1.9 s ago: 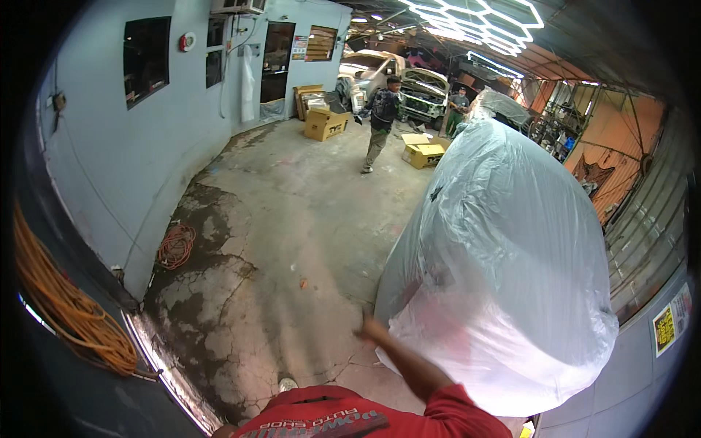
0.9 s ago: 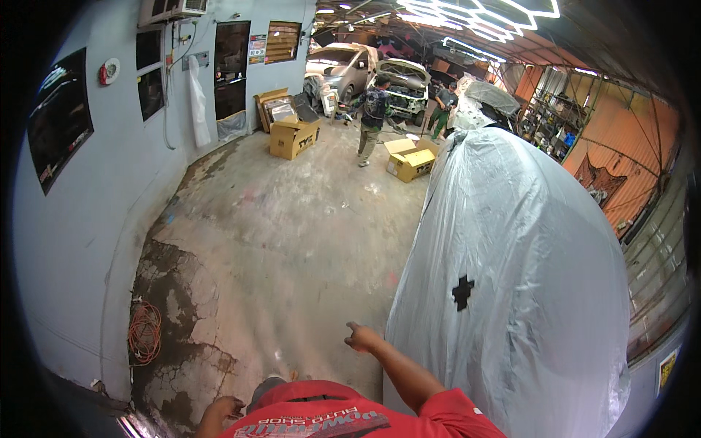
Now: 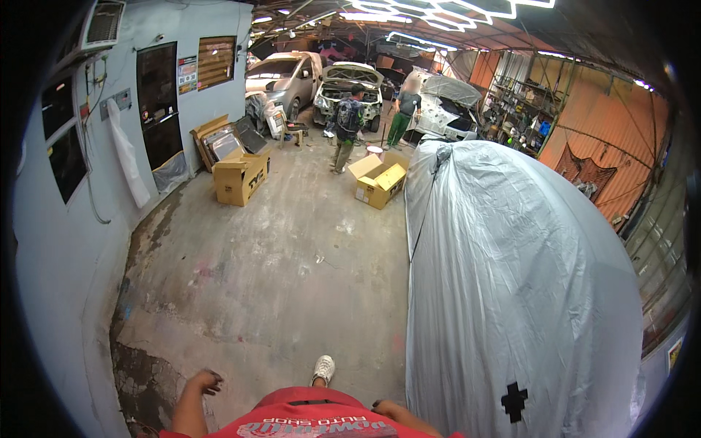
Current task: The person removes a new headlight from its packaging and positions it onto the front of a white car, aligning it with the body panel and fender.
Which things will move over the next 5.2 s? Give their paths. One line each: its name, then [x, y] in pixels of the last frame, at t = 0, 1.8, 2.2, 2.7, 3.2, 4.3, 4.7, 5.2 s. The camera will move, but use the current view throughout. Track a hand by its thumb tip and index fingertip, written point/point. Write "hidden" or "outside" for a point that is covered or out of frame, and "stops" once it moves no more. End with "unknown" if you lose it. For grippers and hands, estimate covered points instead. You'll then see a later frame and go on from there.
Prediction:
left hand: [222, 383]/[223, 381] [277, 237]/[277, 241] [284, 198]/[284, 202] [279, 196]/[279, 199] [272, 209]/[271, 214] [278, 208]/[277, 213] [272, 197]/[270, 202] [324, 160]/[321, 164]
right hand: [370, 408]/[375, 409] [382, 224]/[384, 226] [376, 215]/[378, 219] [370, 188]/[373, 191] [357, 192]/[359, 195] [358, 181]/[359, 183] [368, 197]/[370, 201] [390, 204]/[390, 209]

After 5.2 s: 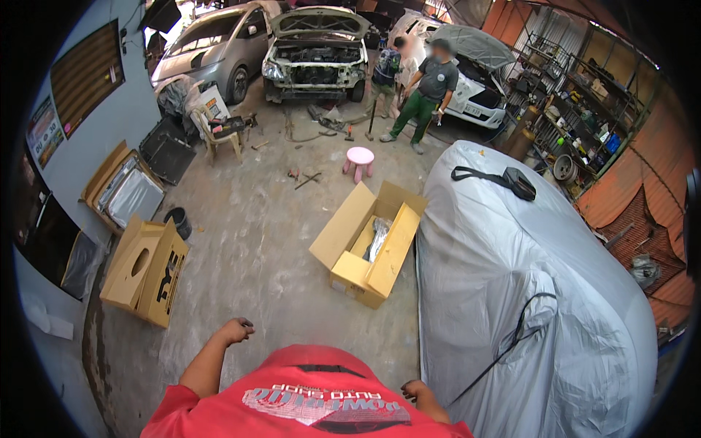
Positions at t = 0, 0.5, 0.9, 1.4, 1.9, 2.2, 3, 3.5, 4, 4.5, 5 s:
left hand: [254, 332]/[251, 330] [217, 357]/[214, 357] [218, 358]/[217, 358] [212, 354]/[212, 355] [218, 351]/[218, 351] [220, 349]/[219, 349] [216, 351]/[214, 351] [220, 358]/[217, 359] [237, 354]/[236, 353] [288, 268]/[283, 268] [358, 264]/[354, 262]
right hand: [402, 388]/[401, 389] [385, 353]/[385, 352] [375, 364]/[376, 364] [371, 354]/[374, 353] [382, 359]/[383, 359] [377, 361]/[378, 361] [380, 359]/[381, 360] [384, 356]/[384, 357] [391, 336]/[393, 334] [394, 300]/[395, 298] [402, 301]/[407, 294]

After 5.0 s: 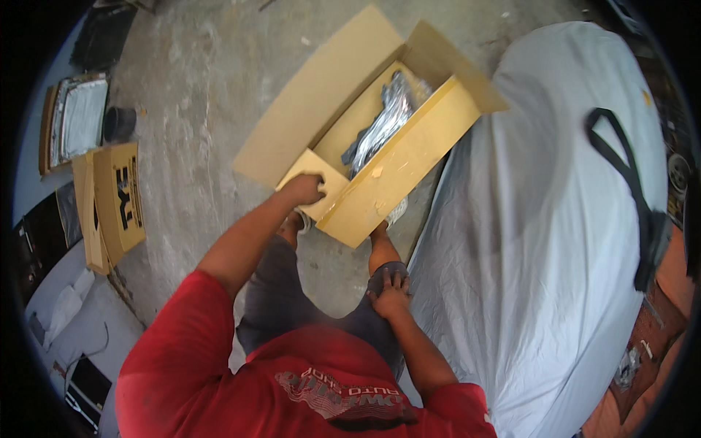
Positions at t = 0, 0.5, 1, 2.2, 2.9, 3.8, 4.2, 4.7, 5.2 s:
open cardboard box: [372, 137] [372, 137] [372, 137] [347, 150] [373, 154] [355, 144] stops
chrome headlight assembly: [381, 123] [386, 129] [394, 122] [254, 199] [128, 345] [156, 434] [130, 399] [98, 317] [78, 257]
clear plastic wrap: [387, 123] [393, 128] [405, 119] [263, 224] [149, 356] [163, 399] [155, 409] [242, 332] [244, 201]
left hand: [324, 199]/[321, 185] [358, 167]/[349, 156] [374, 165]/[366, 161] [259, 199]/[243, 190] [142, 335]/[135, 311] [134, 412]/[123, 401] [112, 375]/[107, 366] [82, 289]/[81, 293] [88, 256]/[87, 262]
right hand: [371, 296]/[390, 274] [381, 302]/[399, 285] [379, 298]/[397, 281] [388, 206]/[389, 204] [339, 211]/[355, 199] [215, 326]/[222, 327] [243, 403]/[246, 394] [459, 376]/[452, 365] [487, 205]/[493, 181]

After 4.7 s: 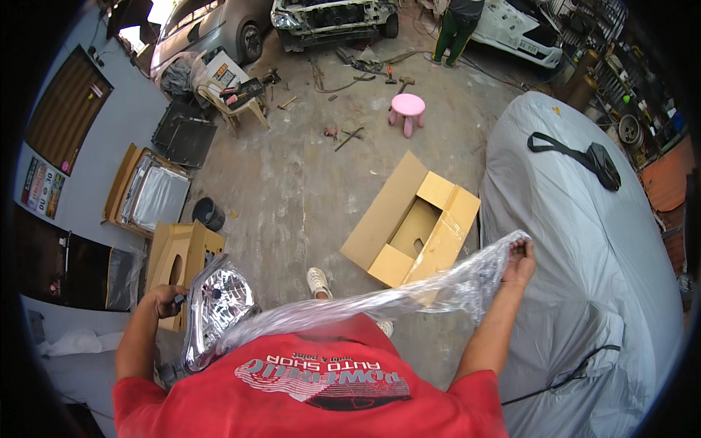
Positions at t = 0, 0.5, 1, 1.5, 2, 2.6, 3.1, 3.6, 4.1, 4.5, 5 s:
chrome headlight assembly: [217, 309] [197, 278] [225, 209] [252, 158] [271, 85] [317, 58] [333, 51] [354, 40] [371, 39] [366, 35] [357, 24]
clear plastic wrap: [400, 298] [390, 213] [429, 173] [458, 193] [445, 146] [420, 81] hidden hidden hidden hidden hidden
left hand: [187, 293]/[183, 296] [185, 287]/[181, 292] [211, 236]/[204, 241] [240, 171]/[234, 173] [259, 89]/[252, 90] [306, 60]/[299, 60] [329, 52]/[322, 54] [354, 38]/[347, 41] [380, 34]/[376, 38] [375, 28]/[372, 31] [365, 18]/[363, 20]
right hand: [529, 241]/[522, 237] [490, 175]/[490, 174] [469, 208]/[475, 212] [538, 213]/[543, 226] [386, 176]/[389, 190] [430, 64]/[434, 66] [424, 69]/[428, 74] [409, 32]/[410, 33] [391, 10]/[389, 10] [383, 12]/[383, 11] [378, 13]/[378, 14]

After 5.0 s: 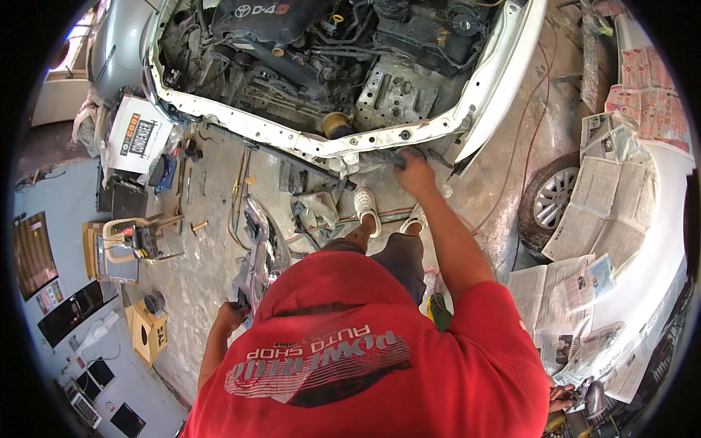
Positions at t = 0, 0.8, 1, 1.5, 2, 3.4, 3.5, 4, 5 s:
chrome headlight assembly: [261, 257] [268, 251] [269, 250] [278, 245] [279, 245] [284, 243] [287, 245] [294, 259] [305, 281]
black wiring harness: [399, 159] [417, 159] [420, 170] [434, 189] [422, 200] [415, 174] stops
left hand: [249, 311]/[244, 312] [251, 317]/[246, 318] [253, 318]/[247, 320] [258, 311]/[251, 312] [260, 316]/[253, 317] [265, 304]/[255, 302] [266, 296]/[256, 295] [275, 292]/[260, 291] [277, 297]/[263, 288]
right hand: [398, 166]/[405, 155] [420, 175]/[422, 174] [444, 192]/[442, 190] [410, 237]/[404, 217] [411, 168]/[417, 145] [435, 212]/[436, 206] [436, 225]/[437, 218] [453, 257]/[455, 249] [450, 293]/[451, 287]

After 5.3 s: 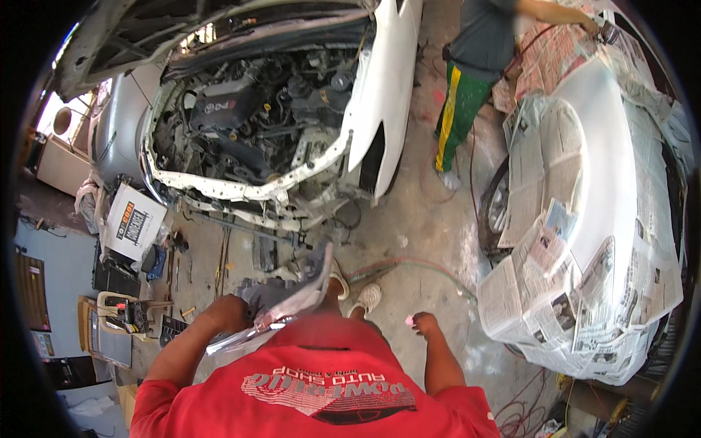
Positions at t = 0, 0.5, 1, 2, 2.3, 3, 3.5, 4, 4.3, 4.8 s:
chrome headlight assembly: [276, 304] [337, 273] [333, 271] [355, 242] [358, 231] [342, 241] [334, 242] [333, 235] [343, 225] [333, 215]
left hand: [249, 326]/[239, 319] [300, 295]/[294, 286] [276, 296]/[271, 279] [289, 263]/[273, 261] [288, 252]/[277, 247] [282, 259]/[269, 254] [277, 250]/[267, 251] [284, 248]/[276, 246] [286, 239]/[282, 233] [286, 231]/[278, 222]
right hand: [410, 322]/[409, 321] [396, 276]/[377, 273] [406, 245]/[386, 235] [418, 222]/[394, 217] [423, 217]/[401, 208] [416, 220]/[393, 215] [396, 218]/[378, 217] [392, 205]/[375, 211] [400, 193]/[387, 198] [398, 182]/[385, 184]

